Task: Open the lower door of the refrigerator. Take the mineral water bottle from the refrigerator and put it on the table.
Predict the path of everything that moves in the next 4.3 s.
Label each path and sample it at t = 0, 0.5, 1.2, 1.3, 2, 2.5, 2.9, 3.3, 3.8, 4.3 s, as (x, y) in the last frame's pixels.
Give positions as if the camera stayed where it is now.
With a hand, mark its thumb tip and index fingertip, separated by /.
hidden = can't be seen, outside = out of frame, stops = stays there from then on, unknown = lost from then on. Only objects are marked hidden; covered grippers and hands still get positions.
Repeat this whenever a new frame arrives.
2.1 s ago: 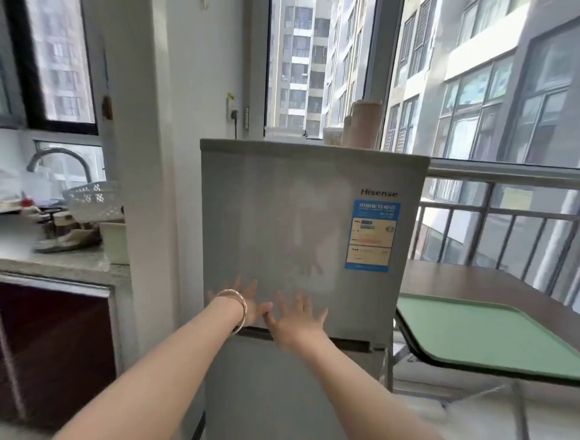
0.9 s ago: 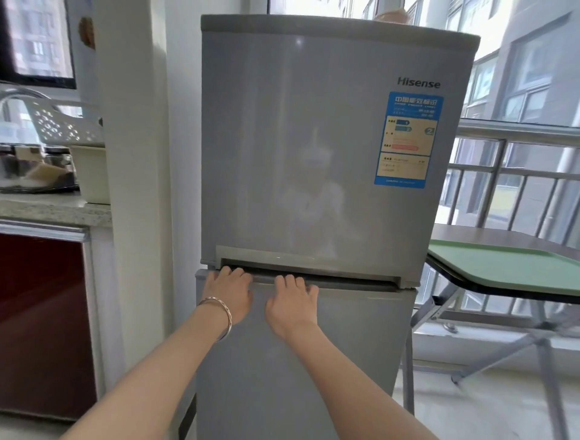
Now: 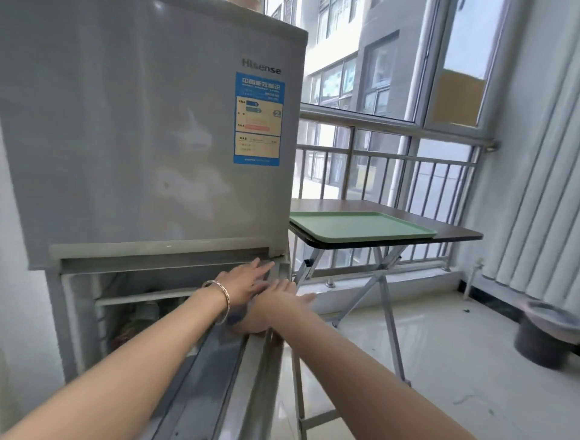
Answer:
gray lower refrigerator door: (240, 381) (368, 388) (380, 391) (380, 368) stops
unlabeled clear bottle with green cap: hidden hidden hidden hidden (229, 307) (232, 309) (220, 316) (228, 307) (314, 194) (319, 174)
left hand: (268, 282)/(272, 261) (352, 297)/(353, 279) (325, 288)/(320, 263) (296, 286)/(293, 268) (222, 323)/(220, 309) (212, 329)/(210, 309) (220, 341)/(221, 304) (241, 304)/(239, 285) (323, 181)/(303, 163) (328, 180)/(308, 179)
right hand: (241, 328)/(271, 276) (350, 345)/(365, 283) (314, 306)/(321, 260) (290, 303)/(288, 266) (227, 342)/(231, 313) (234, 337)/(231, 321) (234, 320)/(223, 304) (227, 274)/(240, 246) (307, 237)/(323, 218) (314, 202)/(328, 195)

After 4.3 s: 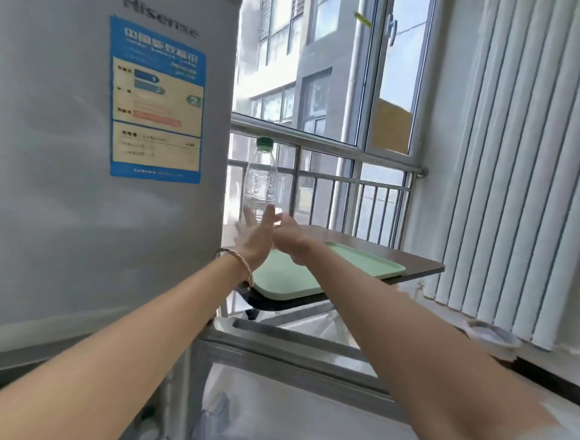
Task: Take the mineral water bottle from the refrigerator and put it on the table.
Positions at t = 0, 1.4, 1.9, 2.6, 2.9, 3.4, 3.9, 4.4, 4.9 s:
unlabeled clear bottle with green cap: (260, 195) (250, 211) stops
water bottle with green and white label: (67, 433) (67, 433) (88, 409) outside (132, 387) (286, 204) (285, 209) (279, 214) (279, 214)
left hand: (272, 204)/(245, 202) (92, 399)/(84, 408) outside/(51, 423) outside/(96, 391) (141, 364)/(131, 346) (280, 200)/(261, 206) (296, 224)/(292, 234) (280, 219)/(282, 234) (143, 345)/(138, 370)
right hand: (254, 234)/(273, 222) outside/(85, 429) outside/(76, 428) (73, 413)/(71, 364) (141, 383)/(165, 323) (275, 239)/(301, 222) (286, 230)/(295, 224) (276, 225)/(286, 211) (124, 374)/(136, 371)

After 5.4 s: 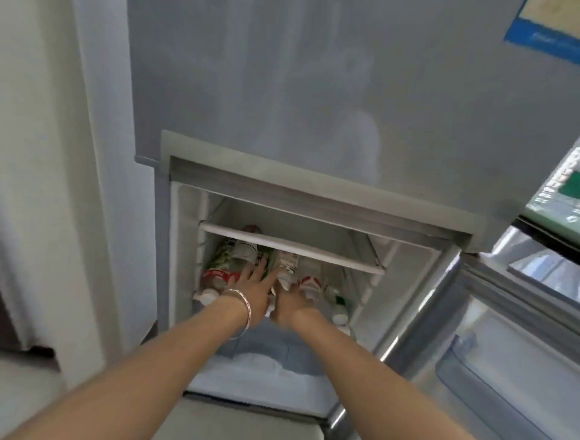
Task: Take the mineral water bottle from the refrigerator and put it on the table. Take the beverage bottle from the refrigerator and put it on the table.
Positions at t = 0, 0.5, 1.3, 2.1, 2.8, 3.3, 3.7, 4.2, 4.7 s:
white-capped bottle with yellowish label: (285, 268) (299, 273) (453, 299) outside outside stops
left hand: (266, 299)/(278, 262) (279, 310)/(282, 263) (489, 280)/(452, 246) outside outside outside (329, 333)/(328, 317) (246, 295)/(235, 255) (237, 283)/(228, 270)
right hand: (275, 314)/(275, 275) (301, 298)/(294, 280) (421, 316)/(492, 261) outside outside (573, 214)/(567, 198) (331, 312)/(340, 287) (257, 321)/(263, 273) (263, 325)/(268, 273)

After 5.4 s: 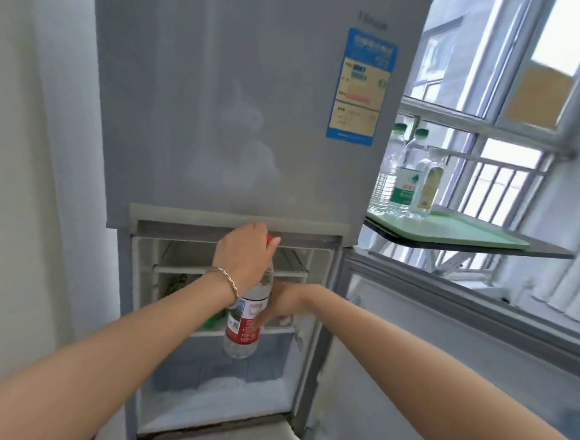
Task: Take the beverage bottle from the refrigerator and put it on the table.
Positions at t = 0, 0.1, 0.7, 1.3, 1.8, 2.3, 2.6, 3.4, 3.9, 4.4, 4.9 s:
water bottle with red cap and red label: (249, 304) (277, 283) (482, 175) (460, 183) (454, 180) stops
green grape tea bottle: hidden hidden hidden hidden hidden hidden hidden (176, 302) (178, 298) (188, 322) (278, 298)
left hand: (278, 233)/(264, 235) (312, 215)/(295, 217) (468, 173)/(459, 178) (461, 213)/(461, 209) (463, 207)/(469, 209) (396, 234)/(401, 230) (315, 278)/(316, 275) (186, 323)/(167, 330) (177, 312)/(160, 309) (201, 275)/(184, 278) (304, 229)/(279, 240)
right hand: (250, 328)/(250, 297) (279, 311)/(273, 286) (466, 190)/(463, 196) (446, 199)/(445, 201) (454, 203)/(463, 194) (391, 235)/(391, 218) (312, 269)/(315, 251) (192, 345)/(185, 308) (211, 347)/(204, 307) (207, 338)/(210, 284) (279, 320)/(274, 293)

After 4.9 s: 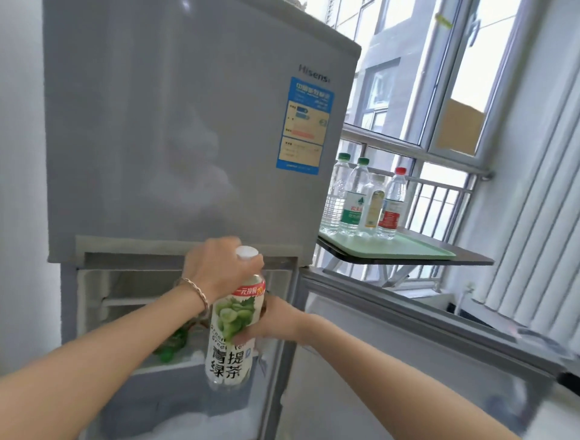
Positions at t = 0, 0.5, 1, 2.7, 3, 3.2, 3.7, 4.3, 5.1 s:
green grape tea bottle: (235, 322) (363, 193) (351, 195) hidden hidden (347, 196) stops
green plum tea bottle: (172, 345) hidden hidden (168, 331) (166, 331) (162, 332) (187, 362) (348, 219) (377, 205)
left hand: (258, 254)/(235, 265) (363, 166)/(353, 159) (352, 214)/(348, 192) (183, 346)/(167, 356) (172, 343)/(156, 356) (160, 331)/(153, 332) (196, 303)/(184, 320) (358, 174)/(342, 149) (384, 237)/(380, 209)
right hand: (236, 345)/(232, 318) (363, 200)/(362, 199) (347, 198)/(355, 198) (196, 360)/(196, 332) (201, 362)/(199, 333) (195, 358)/(194, 326) (186, 373)/(206, 324) (354, 196)/(355, 194) (389, 200)/(377, 203)

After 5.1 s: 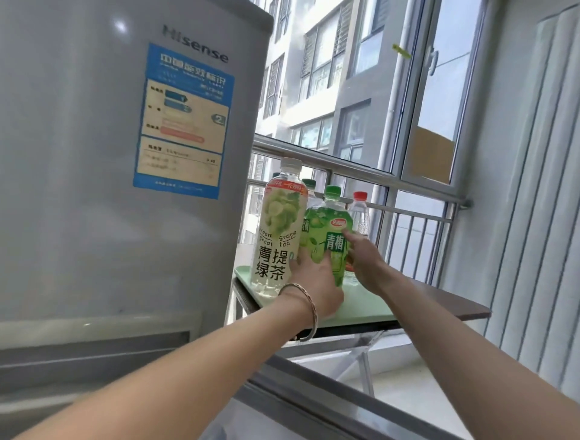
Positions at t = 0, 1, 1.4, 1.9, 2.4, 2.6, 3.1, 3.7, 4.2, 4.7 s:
clear bottle with red and white label: outside outside outside outside outside outside (85, 411) (381, 236) (360, 233) (357, 231)
left hand: (333, 287)/(329, 246) (90, 431)/(100, 422) outside outside outside/(3, 436) outside (129, 272)/(141, 264) (369, 256)/(364, 268) (362, 277)/(361, 285) (321, 268)/(322, 285)
right hand: (343, 232)/(328, 237) (113, 397)/(114, 388) outside outside outside outside/(59, 438) outside/(95, 408) (370, 241)/(400, 243) (346, 243)/(367, 248) (327, 252)/(320, 254)

